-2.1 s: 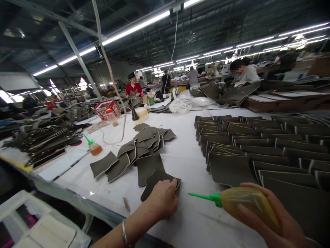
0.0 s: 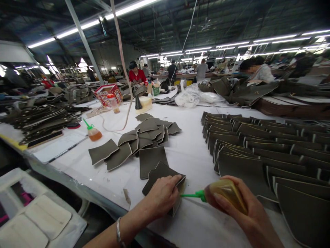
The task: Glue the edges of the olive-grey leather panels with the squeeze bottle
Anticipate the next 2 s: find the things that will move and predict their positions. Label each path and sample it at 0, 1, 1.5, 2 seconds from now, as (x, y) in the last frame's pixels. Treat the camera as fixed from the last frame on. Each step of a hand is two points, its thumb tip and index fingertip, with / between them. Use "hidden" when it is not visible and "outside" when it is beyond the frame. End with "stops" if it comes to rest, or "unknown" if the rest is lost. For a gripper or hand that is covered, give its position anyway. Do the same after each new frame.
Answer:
amber glue squeeze bottle with green nozzle: (224, 196) (224, 201) (224, 204) (223, 207)

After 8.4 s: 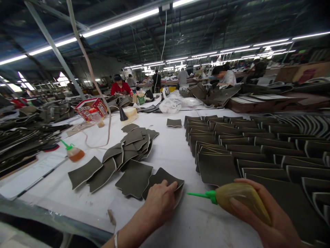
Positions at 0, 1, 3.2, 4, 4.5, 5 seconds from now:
amber glue squeeze bottle with green nozzle: (241, 202) (218, 198) (220, 213) (221, 207) (220, 204) (218, 202)
right hand: (231, 197)/(235, 183) (210, 197)/(217, 182) (216, 205)/(221, 195) (216, 203)/(221, 192) unknown

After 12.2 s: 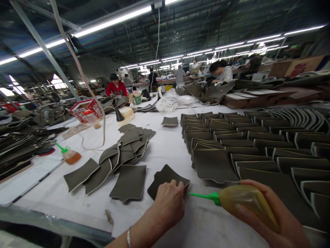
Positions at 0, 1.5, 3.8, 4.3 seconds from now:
amber glue squeeze bottle with green nozzle: (246, 205) (226, 194) (224, 217) (225, 204)
left hand: (178, 200)/(180, 194) (177, 195)/(185, 189) (176, 193)/(182, 188) (175, 193)/(184, 185)
right hand: (234, 202)/(239, 184) (218, 190)/(226, 182) (217, 211)/(223, 201) (220, 198)/(226, 190)

